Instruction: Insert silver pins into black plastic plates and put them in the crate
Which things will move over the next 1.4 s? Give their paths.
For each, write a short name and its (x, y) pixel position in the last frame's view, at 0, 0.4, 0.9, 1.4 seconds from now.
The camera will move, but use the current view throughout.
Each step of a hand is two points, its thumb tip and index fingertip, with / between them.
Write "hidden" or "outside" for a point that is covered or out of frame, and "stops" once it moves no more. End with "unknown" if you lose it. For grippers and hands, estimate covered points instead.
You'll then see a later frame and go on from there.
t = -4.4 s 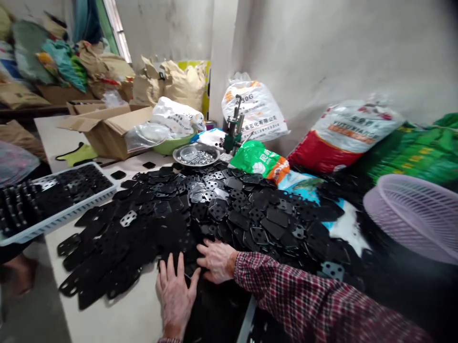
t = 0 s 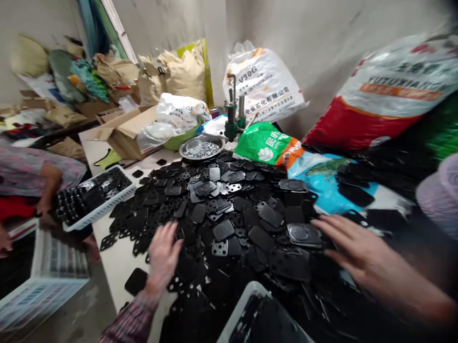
left hand: (182, 242)/(179, 226) (160, 276)/(151, 262) outside outside/(152, 330)
right hand: (326, 250)/(311, 225) outside outside (192, 273)/(191, 274)

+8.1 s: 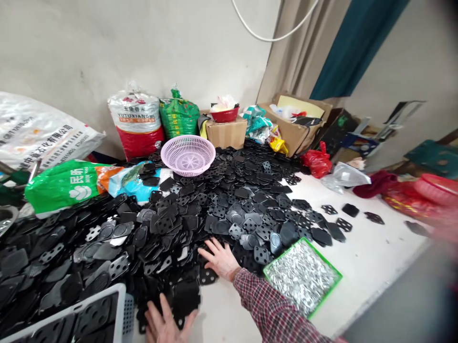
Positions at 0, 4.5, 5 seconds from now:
pile of black plastic plates: (186, 224) (209, 231) (215, 230)
left hand: (189, 302)/(161, 290) (224, 314)/(194, 302) (219, 311)/(191, 304)

